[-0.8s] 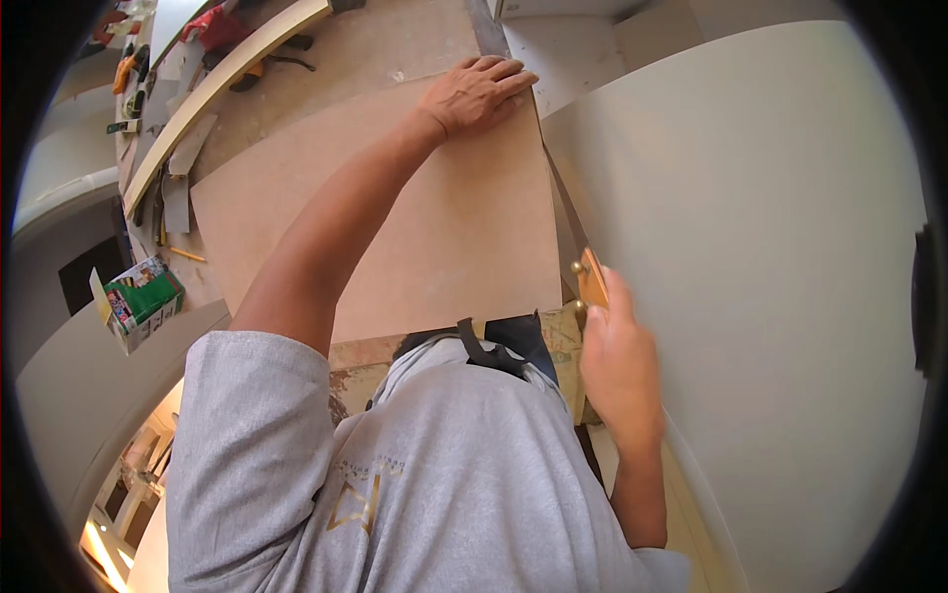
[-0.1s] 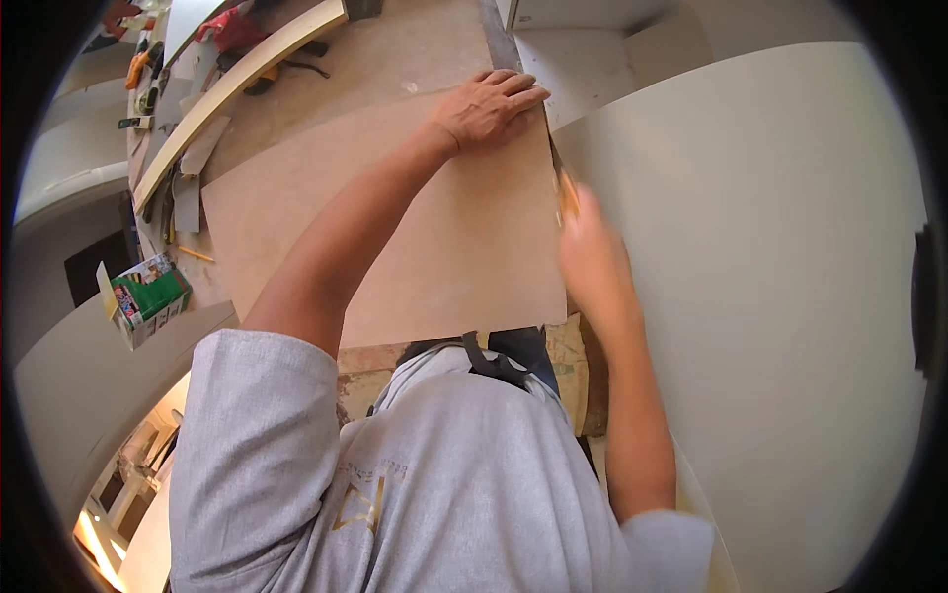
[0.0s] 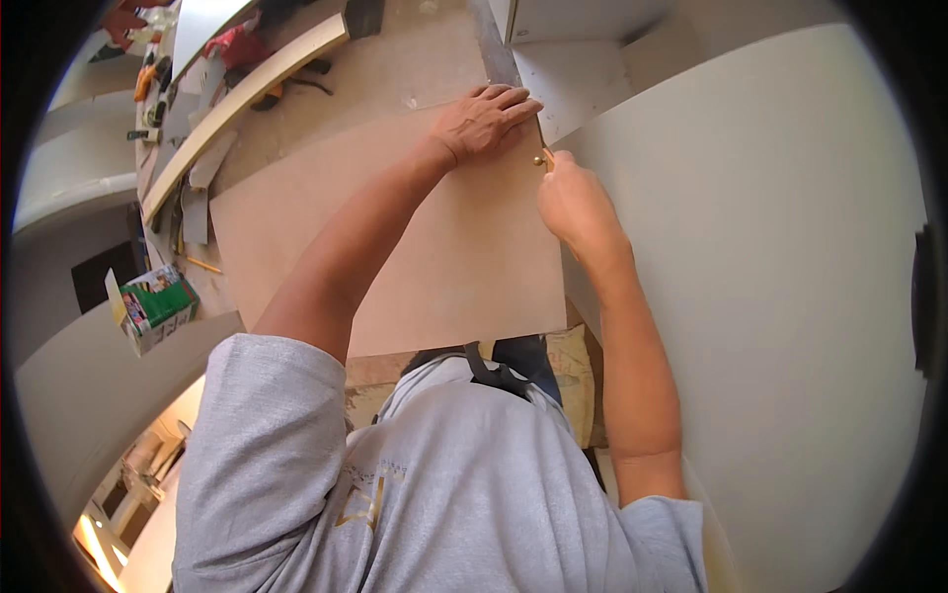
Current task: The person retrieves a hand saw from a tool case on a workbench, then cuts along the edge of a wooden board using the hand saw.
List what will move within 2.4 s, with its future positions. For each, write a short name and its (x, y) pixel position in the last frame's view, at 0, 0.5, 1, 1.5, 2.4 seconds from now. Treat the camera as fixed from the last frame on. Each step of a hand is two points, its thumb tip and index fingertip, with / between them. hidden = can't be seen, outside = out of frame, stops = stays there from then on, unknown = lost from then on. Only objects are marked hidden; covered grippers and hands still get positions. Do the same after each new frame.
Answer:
hand saw with wooden handle: (547, 157) (556, 183) (571, 241) (578, 270) (609, 339)
left hand: (524, 123)/(540, 99) (524, 124)/(537, 100) (520, 125)/(539, 98) (515, 124)/(541, 105) (535, 177)/(537, 129)
right hand: (556, 177)/(560, 162) (566, 217)/(573, 201) (582, 275)/(587, 252) (580, 303)/(591, 281) (603, 384)/(623, 360)

